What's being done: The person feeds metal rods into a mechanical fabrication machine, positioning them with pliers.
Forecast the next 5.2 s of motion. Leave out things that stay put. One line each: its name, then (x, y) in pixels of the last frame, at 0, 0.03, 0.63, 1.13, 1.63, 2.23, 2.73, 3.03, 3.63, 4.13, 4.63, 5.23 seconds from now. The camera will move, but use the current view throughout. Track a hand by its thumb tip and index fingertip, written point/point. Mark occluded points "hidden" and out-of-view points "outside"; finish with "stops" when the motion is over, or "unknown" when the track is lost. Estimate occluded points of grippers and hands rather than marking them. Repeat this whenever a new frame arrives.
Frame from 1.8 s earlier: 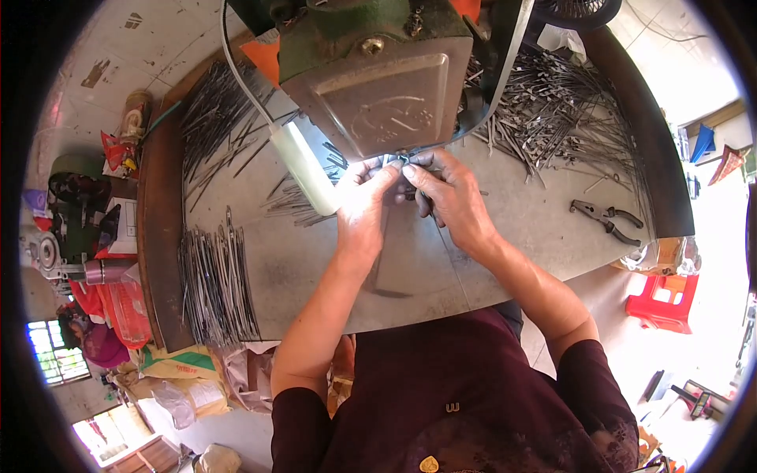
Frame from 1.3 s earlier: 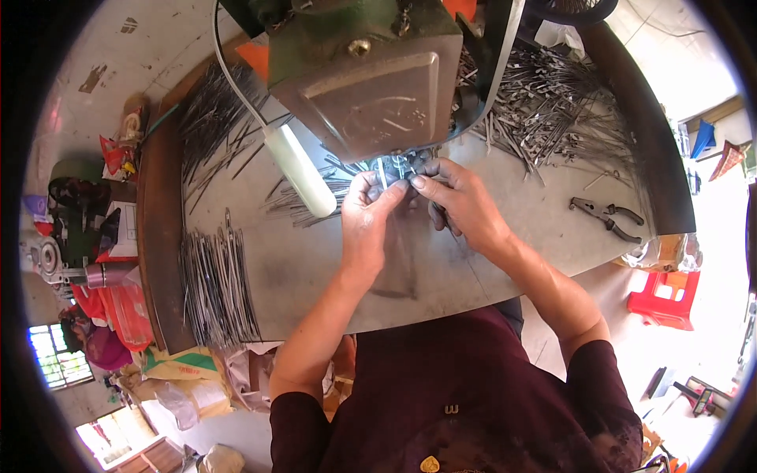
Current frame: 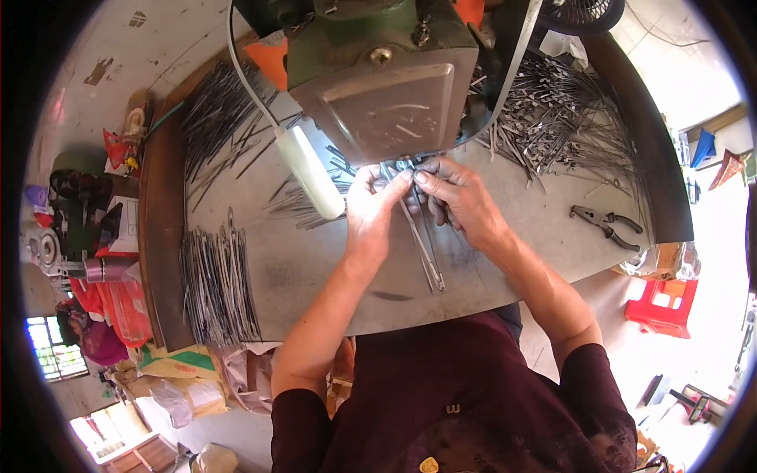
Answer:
hinged metal rib assembly: (420, 236) (419, 237) (339, 238) hidden hidden hidden hidden hidden hidden hidden hidden hidden
short metal channel strut: hidden hidden hidden hidden hidden (498, 169) (516, 205) (443, 188) (417, 176) (414, 174) (408, 179) (414, 177)
short thin metal rod: hidden hidden hidden hidden (403, 216) (373, 251) (389, 243) (381, 172) (391, 168) (393, 167) (389, 172) (396, 169)
left hand: (405, 172)/(398, 172) (405, 172)/(399, 172) (334, 199)/(329, 187) (410, 231)/(406, 218) (421, 231)/(405, 204) (364, 238)/(352, 215) (386, 250)/(391, 237) (382, 183)/(378, 168) (391, 174)/(393, 163) stops
right hand: (421, 173)/(415, 178) (421, 171)/(416, 177) (403, 213)/(396, 199) (489, 216)/(499, 211) (509, 168)/(497, 155) (518, 177)/(521, 167) (534, 218)/(532, 209) (457, 210)/(458, 199) (428, 190)/(424, 171) (422, 192)/(421, 177) (420, 199)/(418, 184) (423, 194)/(422, 177)

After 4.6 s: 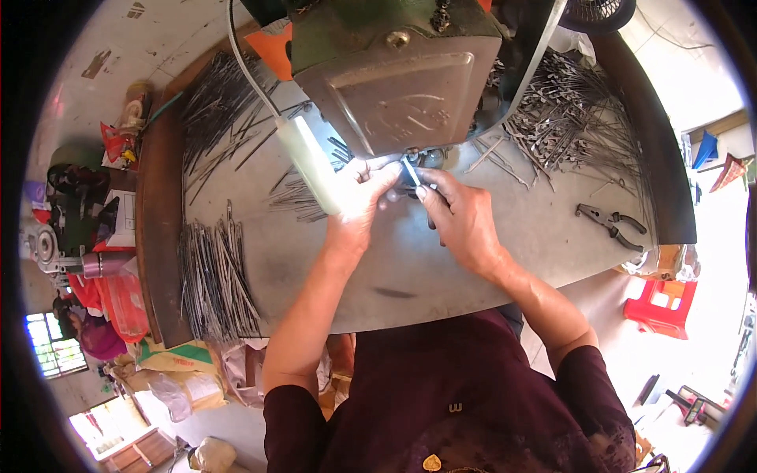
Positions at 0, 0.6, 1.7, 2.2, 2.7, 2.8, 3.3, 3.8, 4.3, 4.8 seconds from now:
short metal channel strut: (413, 174) (420, 172) (454, 209) (410, 283) (459, 190) (442, 185) (430, 184) stops
short thin metal rod: (394, 167) (401, 164) hidden hidden (444, 183) (432, 188) (423, 189) (423, 190) (421, 190) (424, 196)
long dark metal rod: hidden hidden (262, 136) (267, 147) (332, 213) (352, 232) (381, 244) (384, 245) (385, 239) (398, 232)
left hand: (397, 169)/(396, 163) (401, 172)/(399, 163) (350, 154)/(351, 139) (314, 111)/(313, 104) (344, 137)/(347, 125) (375, 160)/(375, 153) (401, 165)/(399, 158) (403, 165)/(400, 157) (402, 166)/(397, 158) (396, 177)/(393, 173)
right hand: (425, 195)/(423, 180) (428, 190)/(428, 173) (473, 213)/(469, 207) (434, 282)/(419, 270) (450, 184)/(451, 195) (435, 176)/(437, 187) (427, 171)/(421, 176) (429, 173)/(421, 179) (422, 170)/(421, 175) (423, 177)/(425, 186)

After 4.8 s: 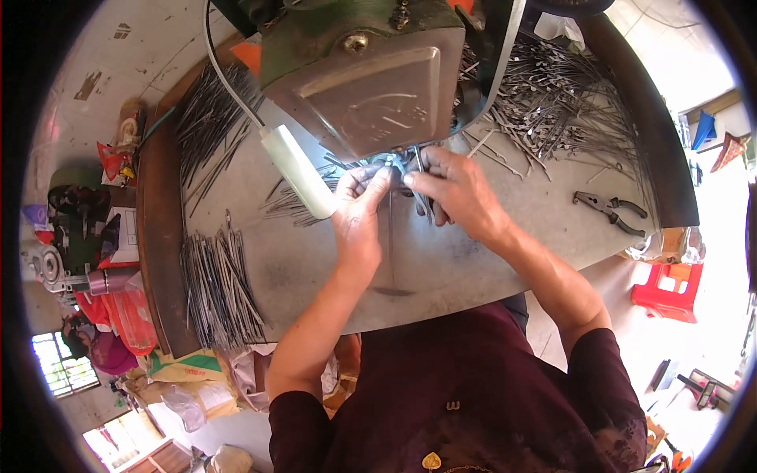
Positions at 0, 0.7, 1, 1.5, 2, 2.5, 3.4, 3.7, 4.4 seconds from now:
short metal channel strut: (423, 183) (427, 181) (424, 179) (424, 178) (420, 195) (396, 223) (432, 151) (427, 150) (423, 154)
long dark metal rod: (392, 231) (426, 232) (421, 234) (422, 234) (435, 244) (396, 275) (386, 161) (382, 158) (375, 160)
left hand: (387, 175)/(384, 171) (393, 164)/(391, 155) (396, 165)/(394, 158) (394, 168)/(392, 160) (394, 166)/(385, 163) (392, 243)/(381, 211) (350, 172)/(339, 167) (360, 167)/(347, 163) (359, 166)/(347, 165)
right hand: (412, 174)/(416, 182) (421, 181)/(423, 182) (416, 184)/(418, 184) (416, 180)/(418, 182) (421, 171)/(415, 174) (402, 208)/(400, 184) (446, 144)/(439, 141) (458, 145)/(446, 141) (454, 149)/(445, 148)

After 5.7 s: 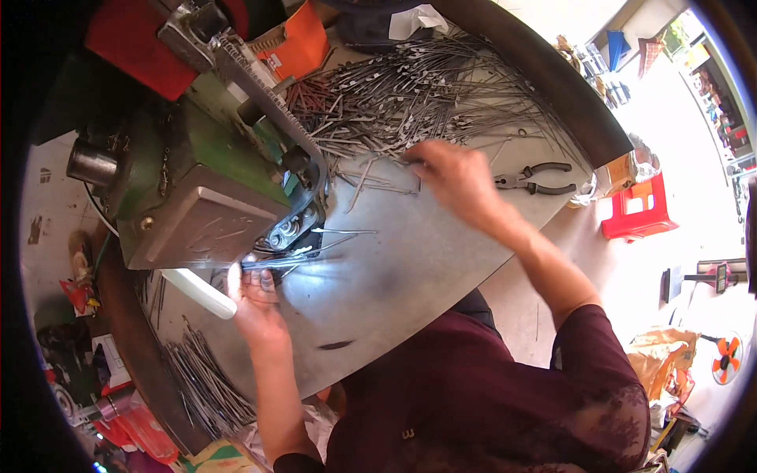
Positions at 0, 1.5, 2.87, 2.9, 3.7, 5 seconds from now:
short metal channel strut: (278, 259) (295, 270) (291, 264) stops
long dark metal rod: (260, 265) (309, 307) (302, 303) (302, 303) (331, 296) (336, 283)
thin wire with metal clip: (406, 160) (309, 244) (355, 279) (357, 281) (373, 296) (376, 280)
left hand: (234, 263)/(238, 260) (282, 244)/(283, 236) (286, 237)/(284, 235) (285, 237)/(284, 235) (292, 246)/(288, 242) (288, 235)/(284, 237)
right hand: (413, 173)/(408, 161) (315, 254)/(317, 245) (299, 232)/(296, 234) (298, 232)/(296, 233) (310, 246)/(312, 247) (303, 232)/(305, 242)

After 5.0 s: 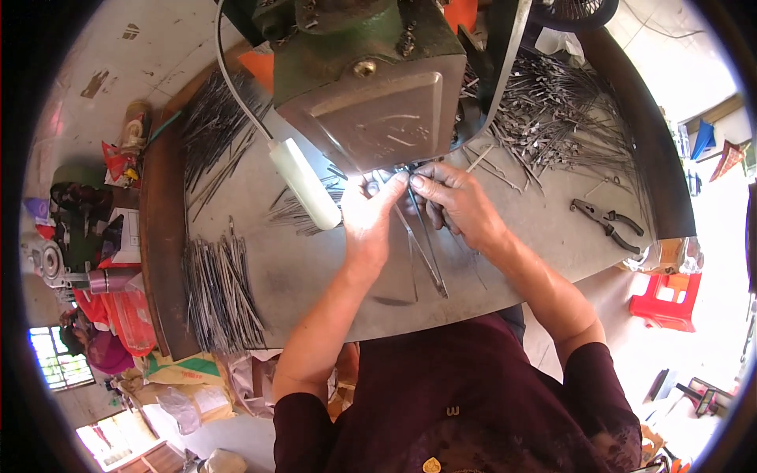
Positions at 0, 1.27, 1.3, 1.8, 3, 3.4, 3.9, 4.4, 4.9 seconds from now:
short metal channel strut: (390, 199) (334, 202) (334, 202) hidden hidden hidden hidden hidden hidden
long dark metal rod: (427, 240) (326, 252) (296, 267) hidden hidden hidden hidden hidden hidden
short metal channel strut: hidden hidden hidden (493, 169) (412, 182) (411, 181) (406, 197) (410, 186) (440, 193)
short thin metal rod: hidden hidden hidden (372, 214) (389, 173) (390, 172) (391, 176) (392, 174) (415, 258)
left hand: (403, 175)/(394, 175) (335, 220)/(327, 203) (314, 226)/(306, 208) (380, 227)/(375, 216) (386, 178)/(385, 173) (388, 180)/(387, 174) (387, 180)/(388, 174) (391, 180)/(390, 177) (398, 260)/(404, 247)
right hand: (417, 179)/(410, 189) (444, 201)/(434, 186) (458, 193)/(446, 177) (500, 173)/(496, 170) (422, 201)/(417, 187) (424, 203)/(417, 186) (417, 209)/(413, 197) (422, 205)/(414, 187) (452, 213)/(446, 196)

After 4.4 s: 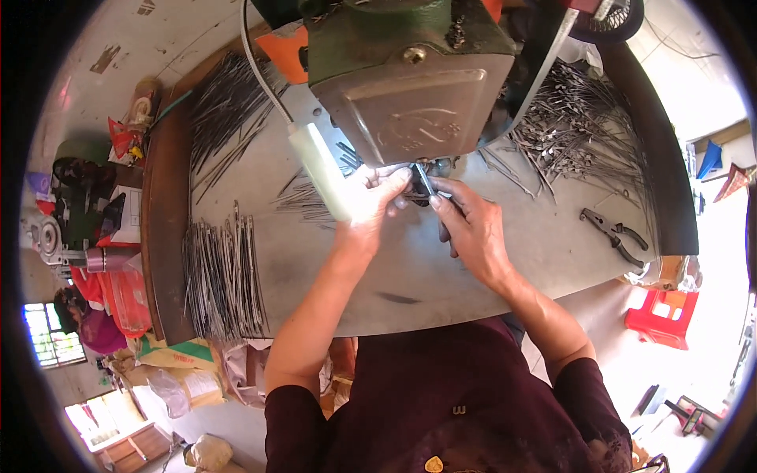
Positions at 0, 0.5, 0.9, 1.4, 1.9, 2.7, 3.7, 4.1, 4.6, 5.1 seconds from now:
short metal channel strut: (427, 183) (455, 193) (455, 196) (432, 182) (429, 180) (428, 183) (433, 197) (460, 202) (491, 253) (439, 190)
short thin metal rod: (406, 170) (422, 256) stops
short thin metal rod: hidden (342, 230) (342, 223) (397, 168) (408, 170) (413, 174) (425, 199) stops
long dark metal rod: hidden hidden hidden hidden hidden hidden hidden hidden (267, 108) (382, 261)
left hand: (408, 176)/(407, 172) (408, 257)/(415, 244) (354, 233)/(350, 227) (394, 184)/(394, 168) (401, 181)/(406, 167) (409, 186)/(414, 172) (422, 189)/(419, 179) (343, 163)/(346, 149) (271, 122)/(270, 112) (399, 183)/(397, 176)
right hand: (438, 203)/(430, 185) (466, 214)/(461, 196) (466, 215)/(462, 201) (445, 205)/(437, 186) (440, 201)/(434, 181) (435, 204)/(432, 184) (451, 205)/(439, 186) (493, 209)/(492, 205) (493, 261)/(497, 252) (434, 188)/(430, 198)

